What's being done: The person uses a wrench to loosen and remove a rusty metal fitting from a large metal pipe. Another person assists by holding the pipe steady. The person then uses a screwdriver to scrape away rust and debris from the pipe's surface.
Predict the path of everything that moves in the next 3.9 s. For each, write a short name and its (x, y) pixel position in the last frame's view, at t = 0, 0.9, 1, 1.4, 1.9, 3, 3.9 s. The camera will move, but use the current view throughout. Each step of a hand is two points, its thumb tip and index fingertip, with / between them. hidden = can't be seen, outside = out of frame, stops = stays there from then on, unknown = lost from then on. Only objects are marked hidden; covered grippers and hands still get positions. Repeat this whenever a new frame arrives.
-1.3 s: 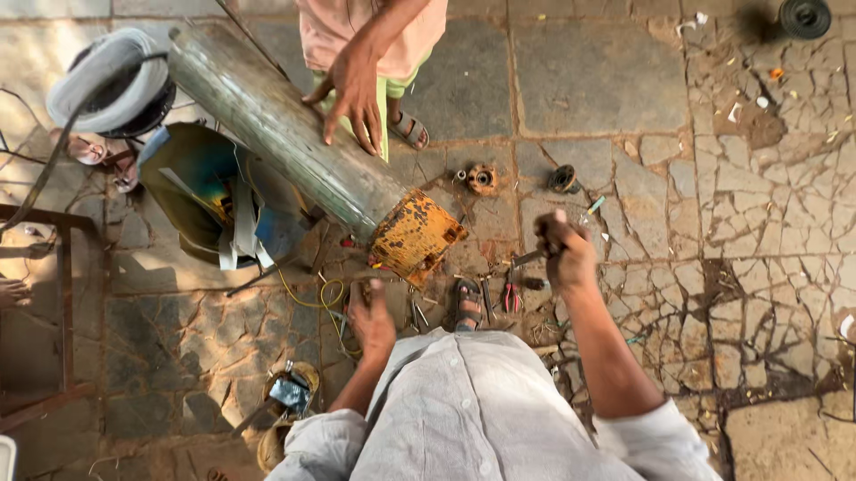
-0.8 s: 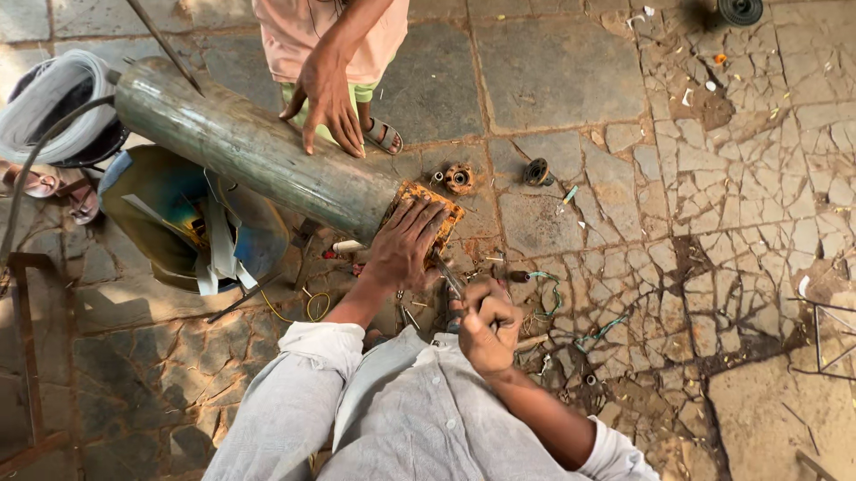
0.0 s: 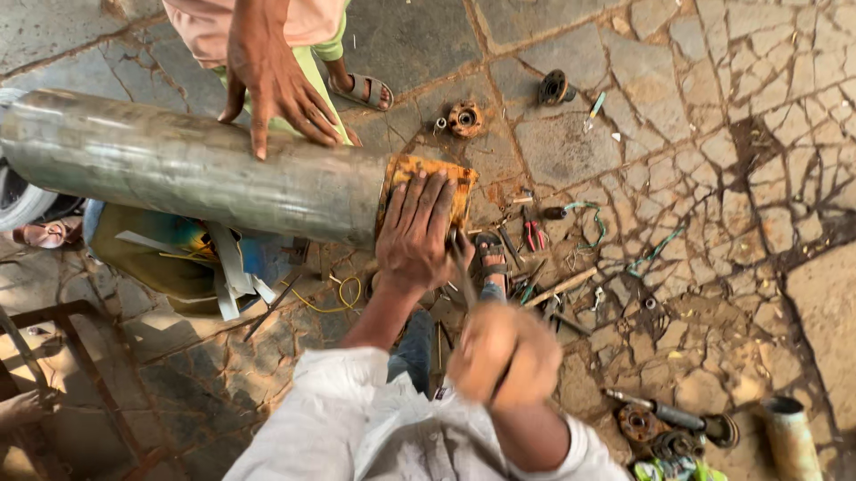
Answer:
large metal pipe with rusty orange end: (234, 174) (259, 194) (257, 198) (266, 188) (253, 193) (242, 201) (246, 209)
silver wrench: (465, 283) (505, 268) (502, 269) (508, 253) hidden (516, 254) (519, 271)
left hand: (459, 228)/(443, 174) (410, 307)/(404, 294) (410, 295)/(410, 288) (419, 289)/(411, 275) (412, 302)/(411, 280) (408, 214)/(385, 210) (403, 201)/(380, 202)
right hand: (492, 270)/(479, 291) (432, 239)/(439, 251) (427, 243)/(438, 251) (438, 230)/(447, 241) (418, 285)/(447, 233) (441, 275)/(447, 253) (435, 258)/(452, 241)

